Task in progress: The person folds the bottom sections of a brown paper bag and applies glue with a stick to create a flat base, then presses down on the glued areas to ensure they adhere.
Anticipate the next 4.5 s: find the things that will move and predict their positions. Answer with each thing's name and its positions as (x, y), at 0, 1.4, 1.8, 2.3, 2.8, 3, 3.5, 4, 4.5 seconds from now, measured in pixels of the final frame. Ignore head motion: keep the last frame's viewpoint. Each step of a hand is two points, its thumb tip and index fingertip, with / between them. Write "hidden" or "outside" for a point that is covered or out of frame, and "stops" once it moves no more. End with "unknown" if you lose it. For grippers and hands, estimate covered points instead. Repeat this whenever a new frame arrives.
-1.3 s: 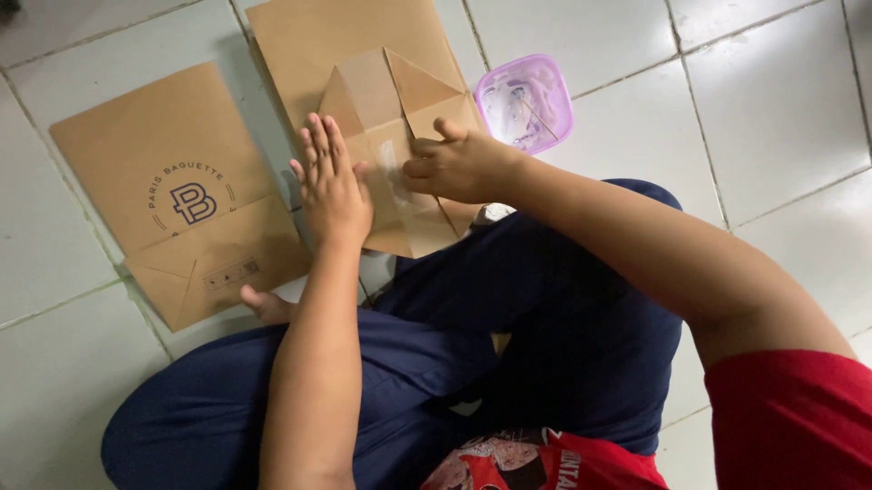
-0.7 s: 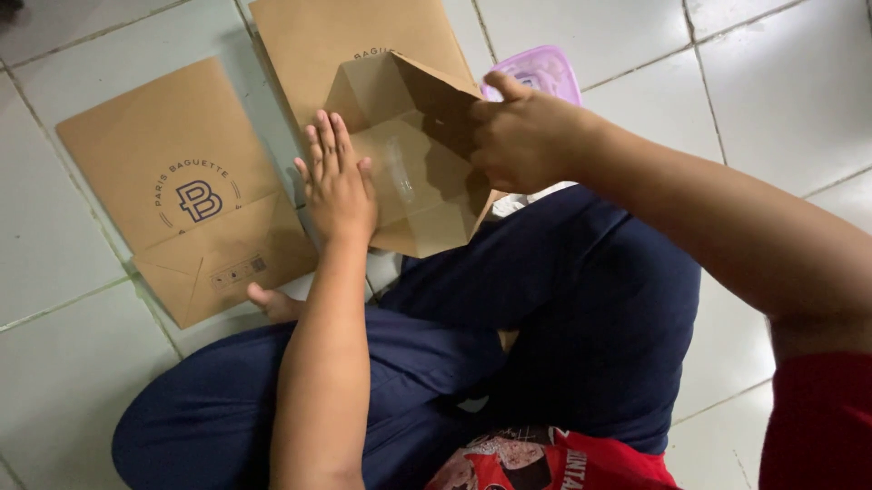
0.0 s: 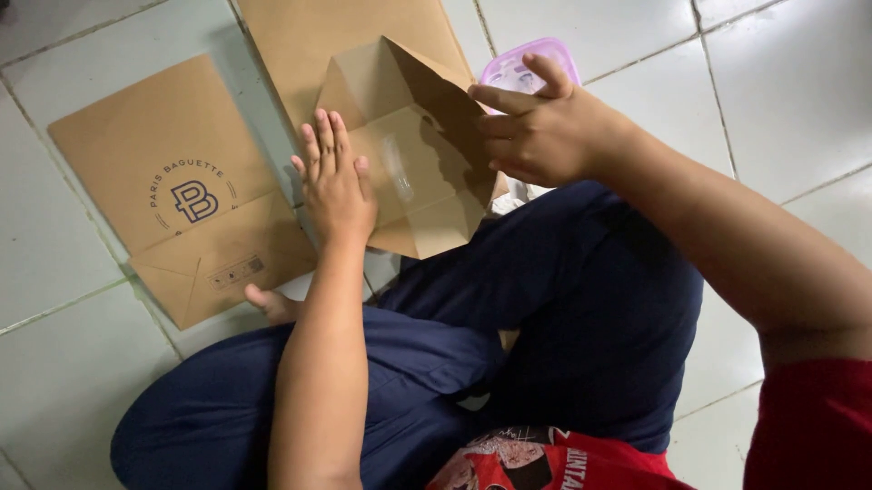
brown paper bag with unglued bottom flaps: (384, 112) (381, 110) (381, 112) (380, 111) (380, 108) (381, 107) (383, 105) (378, 115) (373, 128)
thin wooden glue applicator stick: hidden (547, 86) (521, 91) (528, 95) (549, 97) (537, 108) (572, 57) (425, 140) (431, 130)
right hand: (494, 148)/(507, 154) (525, 85)/(533, 77) (515, 88)/(536, 83) (522, 73)/(548, 79) (552, 56)/(574, 65) (528, 83)/(557, 87) (589, 16)/(588, 44) (412, 130)/(437, 134) (434, 121)/(440, 130)

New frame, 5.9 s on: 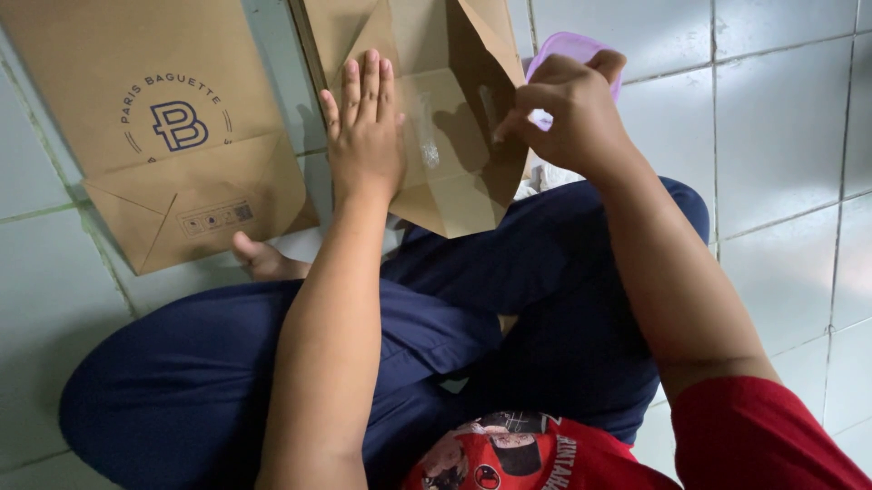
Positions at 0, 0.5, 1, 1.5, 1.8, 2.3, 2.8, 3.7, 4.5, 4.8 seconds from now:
brown paper bag with unglued bottom flaps: (417, 87) (416, 86) (416, 85) (417, 83) (418, 82) (408, 82) (407, 67) (407, 86) (412, 82) (408, 69)
thin wooden glue applicator stick: (505, 133) (508, 137) (499, 111) (499, 98) (508, 138) (625, 50) (562, 83) (570, 47) stops
left hand: (401, 114)/(383, 63) (400, 114)/(381, 61) (398, 114)/(380, 62) (399, 117)/(380, 61) (398, 113)/(382, 61) (391, 116)/(380, 60) (388, 113)/(381, 60) (383, 109)/(374, 59) (387, 112)/(376, 59) (390, 111)/(378, 56)
right hand: (500, 117)/(505, 133) (516, 124)/(521, 131) (510, 97)/(509, 114) (508, 86)/(514, 102) (500, 137)/(526, 136) (678, 40)/(688, 35) (578, 86)/(591, 85) (451, 106)/(457, 26) (442, 108)/(447, 25) unknown

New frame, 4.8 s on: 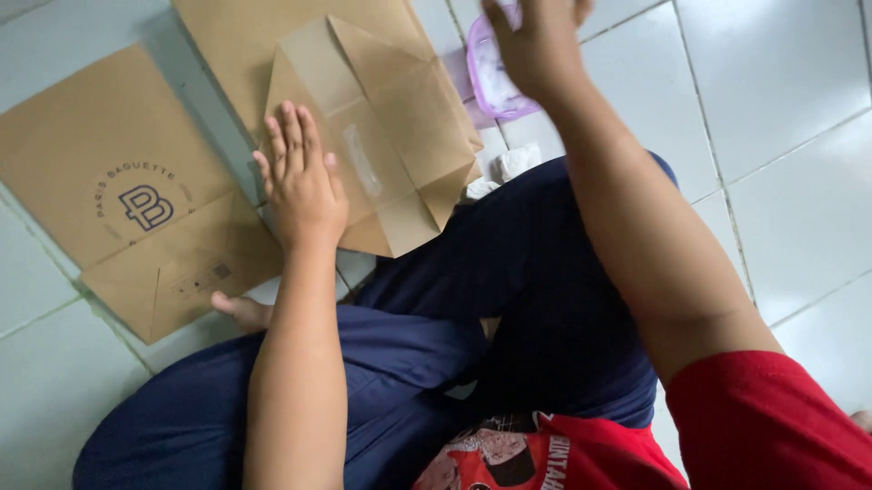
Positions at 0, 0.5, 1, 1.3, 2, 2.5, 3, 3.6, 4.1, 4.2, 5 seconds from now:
brown paper bag with unglued bottom flaps: (343, 106) (348, 97) (355, 91) (356, 88) (363, 89) (354, 88) stops
thin wooden glue applicator stick: (513, 31) (513, 31) (506, 60) (521, 37) (319, 87) (305, 111) (302, 98) (301, 114) (308, 111) (318, 76) (319, 116)
left hand: (329, 156)/(301, 109) (342, 160)/(318, 113) (331, 148)/(298, 104) (276, 168)/(228, 156) (290, 154)/(286, 140) (288, 146)/(280, 132) (275, 154)/(274, 132) (275, 153)/(273, 134) (289, 151)/(277, 140) stops

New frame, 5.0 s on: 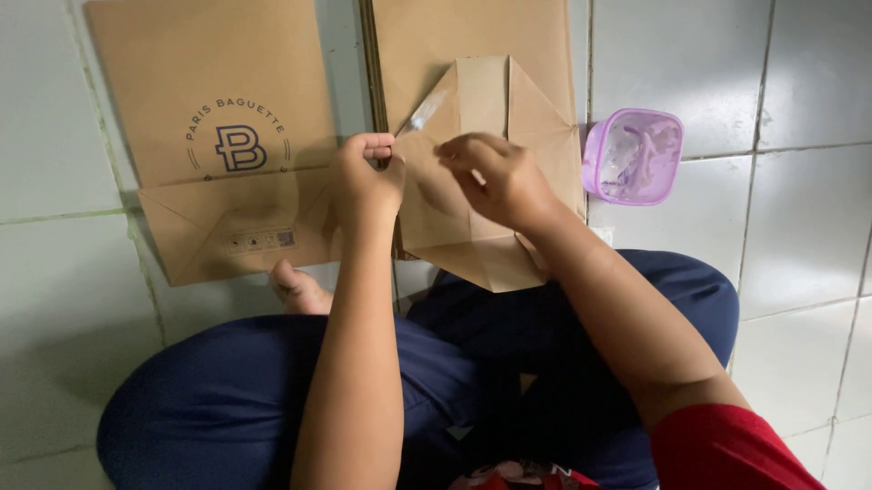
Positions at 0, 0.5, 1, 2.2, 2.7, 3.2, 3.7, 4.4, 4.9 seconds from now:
brown paper bag with unglued bottom flaps: (477, 128) (475, 126) (474, 125) (477, 131) (475, 128) (474, 128) (480, 124) (498, 116) (491, 119)
thin wooden glue applicator stick: (435, 140) (466, 82) (468, 79) (425, 147) (447, 130) (467, 87) (581, 60) (661, 141) (654, 148)
left hand: (394, 160)/(391, 147) (389, 157)/(392, 143) (391, 158)/(389, 143) (394, 160)/(386, 150) (392, 159)/(388, 148) (392, 155)/(390, 147) (395, 152)/(384, 132) (433, 162)/(420, 106) (431, 162)/(408, 108)
right hand: (444, 155)/(452, 166) (493, 97)/(482, 99) (480, 92)/(480, 100) (436, 144)/(453, 156) (465, 126)/(478, 137) (488, 83)/(497, 101) (652, 46)/(665, 77) (670, 131)/(695, 145) (668, 134)/(692, 149)

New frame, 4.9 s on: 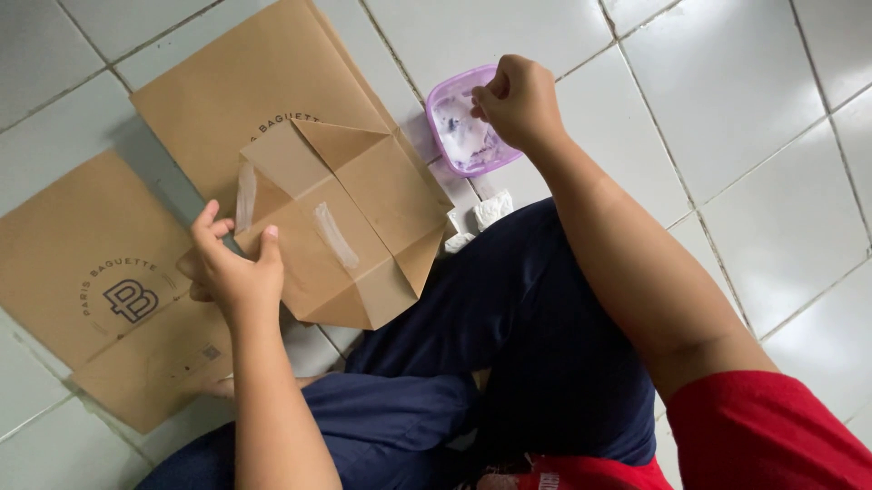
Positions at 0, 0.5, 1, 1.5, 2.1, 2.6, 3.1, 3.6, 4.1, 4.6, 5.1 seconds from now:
thin wooden glue applicator stick: (471, 112) (466, 97) (298, 128) (256, 174) (254, 179) (277, 153) (247, 179) (245, 176) (248, 179) (254, 181) (248, 173)
left hand: (268, 237)/(214, 207) (271, 231)/(211, 204) (263, 193)/(200, 157) (265, 186)/(215, 146) (271, 190)/(238, 157) (269, 193)/(229, 155) (263, 192)/(226, 156) (269, 192)/(233, 158) stops
right hand: (480, 90)/(500, 97) (500, 58)/(518, 77) (332, 80)/(363, 85) (277, 204)/(318, 204) (263, 201)/(295, 218) (285, 164)/(318, 185) (259, 199)/(293, 213) (264, 200)/(296, 216) (269, 198)/(296, 210) (267, 188)/(293, 200) (265, 181)/(287, 192)

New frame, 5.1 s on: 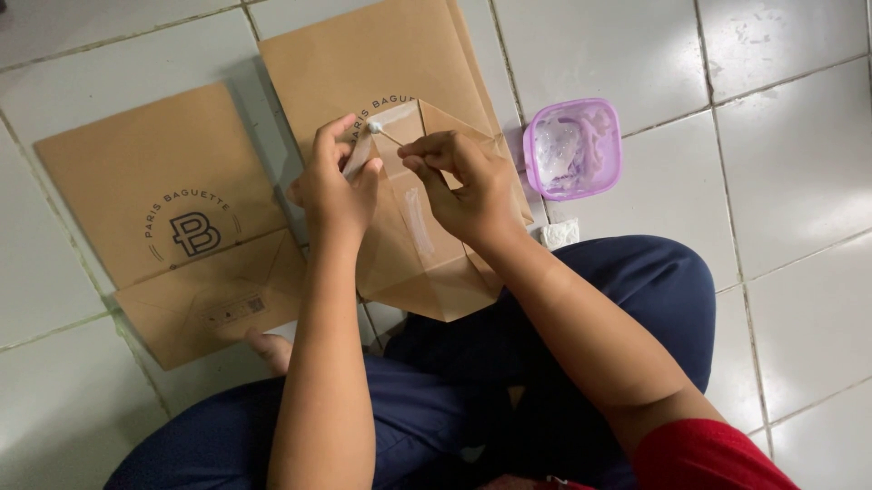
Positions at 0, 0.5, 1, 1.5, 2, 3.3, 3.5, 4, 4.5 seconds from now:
thin wooden glue applicator stick: (392, 139) (417, 126) (411, 130) (429, 125) (413, 138) (637, 60) (647, 126) (589, 146) (581, 147)
right hand: (403, 151)/(423, 166) (421, 136)/(450, 162) (416, 142)/(447, 178) (433, 137)/(456, 171) (414, 152)/(445, 182) (699, 37)/(725, 82) (647, 104)/(666, 126) (594, 140)/(611, 145) (585, 146)/(603, 151)

